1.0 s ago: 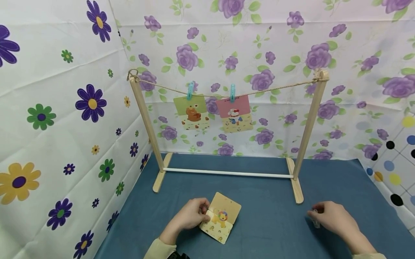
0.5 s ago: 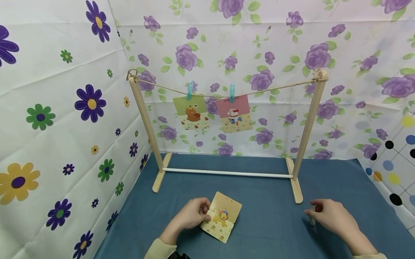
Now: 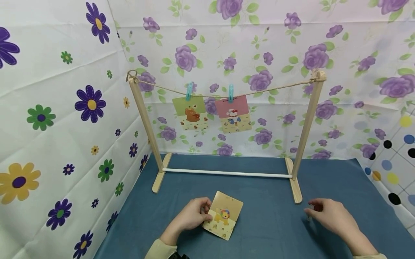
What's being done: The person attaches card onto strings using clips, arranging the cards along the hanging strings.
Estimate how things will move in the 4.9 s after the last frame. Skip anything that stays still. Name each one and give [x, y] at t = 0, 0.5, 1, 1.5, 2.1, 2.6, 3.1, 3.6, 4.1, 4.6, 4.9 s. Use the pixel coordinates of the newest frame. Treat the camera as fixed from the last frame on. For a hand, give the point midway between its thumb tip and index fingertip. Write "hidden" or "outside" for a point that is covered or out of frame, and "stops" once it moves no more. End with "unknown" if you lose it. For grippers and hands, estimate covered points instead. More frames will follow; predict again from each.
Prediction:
yellow lion card: [223, 215] [226, 211] [228, 210] [227, 210] [228, 209] [229, 209] [230, 209] [231, 209] [232, 207] [233, 205] [233, 202]
gray clothespin: [311, 212] [309, 209] [309, 209] [308, 207] [307, 203] [307, 201] [307, 198] [310, 188] [312, 181] [314, 175] [314, 172]
left hand: [210, 212] [212, 210] [214, 209] [214, 209] [215, 208] [215, 208] [216, 208] [217, 208] [219, 207] [220, 205] [219, 203]
right hand: [300, 205] [301, 204] [302, 206] [302, 205] [304, 200] [304, 199] [304, 196] [307, 187] [311, 180] [313, 174] [314, 171]

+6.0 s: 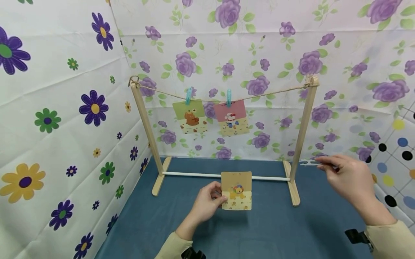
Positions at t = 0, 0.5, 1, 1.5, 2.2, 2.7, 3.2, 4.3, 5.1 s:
yellow lion card: [237, 191] [242, 182] [245, 178] [250, 171] [259, 157] [262, 148] [266, 137] [274, 122] [276, 116]
gray clothespin: [311, 163] [310, 155] [309, 151] [311, 142] [310, 126] [310, 116] [309, 103] [303, 92] [290, 88]
left hand: [224, 192] [229, 185] [231, 181] [236, 175] [245, 162] [248, 152] [252, 141] [259, 126] [261, 121]
right hand: [311, 162] [313, 154] [313, 150] [314, 140] [314, 123] [314, 113] [315, 99] [304, 88] [291, 84]

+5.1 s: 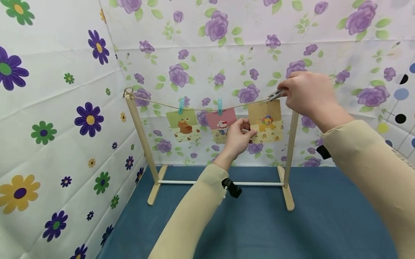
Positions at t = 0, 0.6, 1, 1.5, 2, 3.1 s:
gray clothespin: [276, 96] [275, 97] [275, 100] [276, 104] [276, 106] [278, 107]
right hand: [277, 92] [275, 95] [274, 97] [274, 101] [273, 102] [276, 106]

